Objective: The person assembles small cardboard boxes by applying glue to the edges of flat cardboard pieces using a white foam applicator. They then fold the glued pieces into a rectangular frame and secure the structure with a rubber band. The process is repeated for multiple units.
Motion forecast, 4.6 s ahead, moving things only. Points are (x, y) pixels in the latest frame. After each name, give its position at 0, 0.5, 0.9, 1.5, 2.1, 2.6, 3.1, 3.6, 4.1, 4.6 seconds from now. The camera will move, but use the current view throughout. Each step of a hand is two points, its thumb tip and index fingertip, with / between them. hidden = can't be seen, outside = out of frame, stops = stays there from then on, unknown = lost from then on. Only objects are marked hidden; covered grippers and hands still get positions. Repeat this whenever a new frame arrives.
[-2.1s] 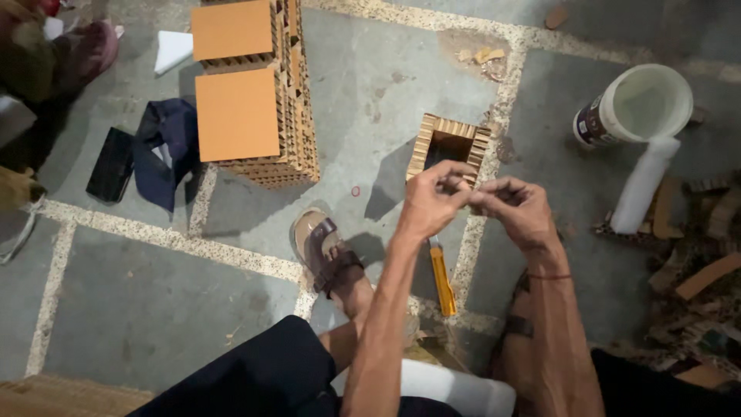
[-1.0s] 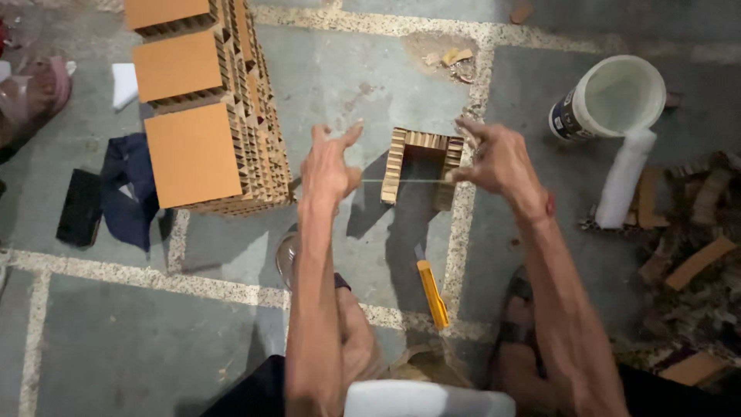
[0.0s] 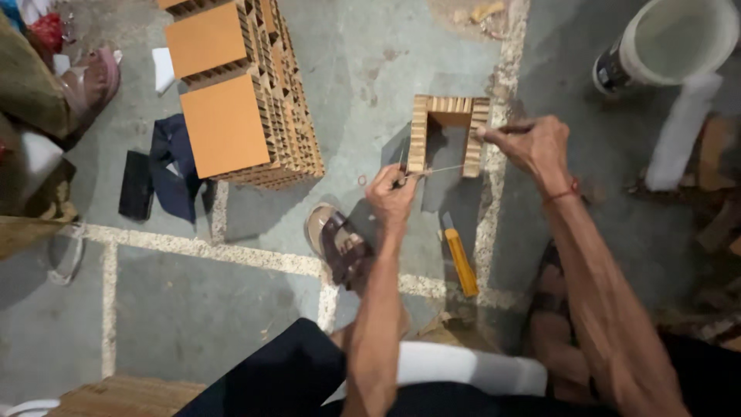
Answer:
folded U-shaped cardboard frame: (448, 133) (448, 133) (448, 133) (461, 129) (464, 135) (476, 147) (476, 148) hidden hidden hidden
thin rubber band: (442, 169) (442, 174) hidden hidden hidden (480, 147) (478, 142) hidden hidden hidden
three-panel orange cardboard strip: (205, 43) (205, 43) (205, 43) (205, 43) (205, 43) (205, 43) (205, 43) (205, 43) (327, 61) (490, 143)
left hand: (418, 170)/(406, 168) (416, 187)/(382, 177) (491, 143)/(410, 94) (503, 145)/(420, 99) (472, 177)/(422, 136) (459, 152)/(438, 146) (461, 143)/(443, 144) (325, 167)/(246, 169) (353, 206)/(246, 153) (416, 182)/(413, 169)
right hand: (481, 131)/(501, 128) (481, 134)/(502, 132) (497, 140)/(501, 141) (507, 111)/(507, 104) (483, 178)/(510, 140) (496, 165)/(527, 137) (491, 162)/(530, 122) (612, 57)/(626, 40) (502, 185)/(470, 147) (538, 156)/(518, 142)

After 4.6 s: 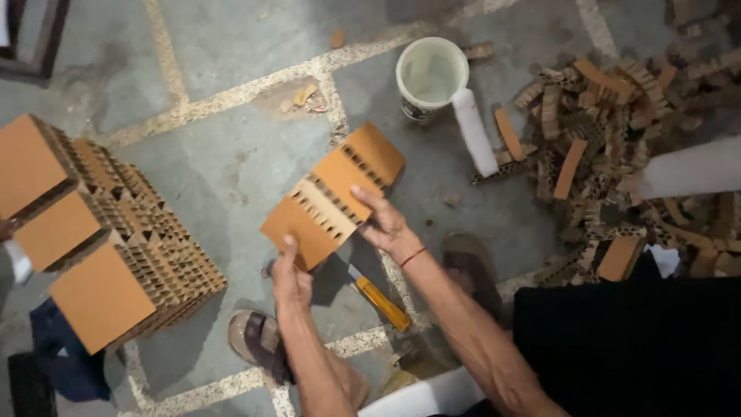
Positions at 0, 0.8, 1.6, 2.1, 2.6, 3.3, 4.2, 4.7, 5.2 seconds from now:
three-panel orange cardboard strip: (342, 185) (325, 208) (336, 195) (342, 178) (338, 178) (344, 182) (337, 195) (339, 205) (341, 192)
white foam applicator: (475, 132) (434, 54) (487, 87) (377, 198) (367, 185) (371, 195) (474, 128) (438, 66) (456, 74)
left hand: (287, 243)/(287, 233) (275, 252)/(272, 251) (280, 245)/(274, 240) (287, 237)/(287, 235) (289, 238)/(287, 236) (291, 239)/(289, 237) (281, 243)/(275, 239) (293, 248)/(283, 249) (299, 240)/(288, 239)
right hand: (366, 183)/(352, 178) (423, 59)/(434, 54) (476, 77)/(475, 84) (339, 209)/(346, 191) (341, 199)/(349, 186) (350, 205)/(352, 188) (425, 141)/(435, 127) (427, 85)/(441, 69) (428, 87)/(431, 90)

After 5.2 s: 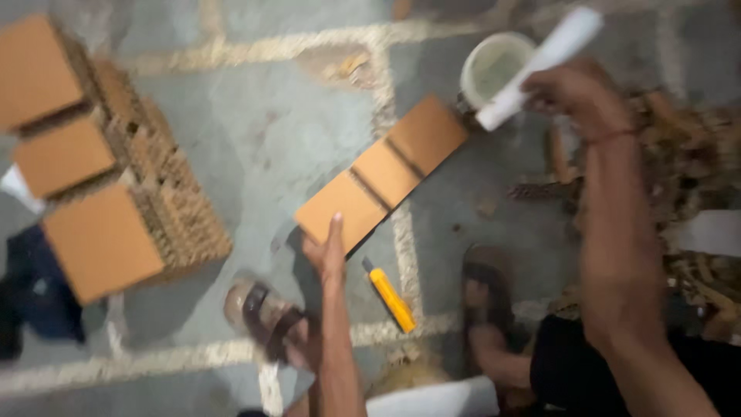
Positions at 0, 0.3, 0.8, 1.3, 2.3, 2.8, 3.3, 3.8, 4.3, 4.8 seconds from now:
three-panel orange cardboard strip: (384, 174) (389, 166) (389, 171) (390, 169) (369, 171) stops
white foam applicator: (540, 68) (455, 162) (381, 178) (406, 208) (454, 164) (418, 142) (421, 137) (402, 112) (430, 154) (403, 118)
left hand: (336, 218)/(322, 214) (342, 214)/(327, 212) (349, 214)/(331, 212) (342, 211)/(327, 209) (351, 217)/(314, 203) (398, 195)/(391, 189) (393, 200)/(388, 191) stops
right hand: (526, 83)/(525, 85) (443, 179)/(446, 164) (360, 187)/(367, 178) (390, 220)/(396, 200) (432, 173)/(443, 159) (411, 149)/(423, 136) (416, 153)/(423, 141) (397, 130)/(408, 116) (426, 166)/(429, 152) (404, 134)/(409, 124)

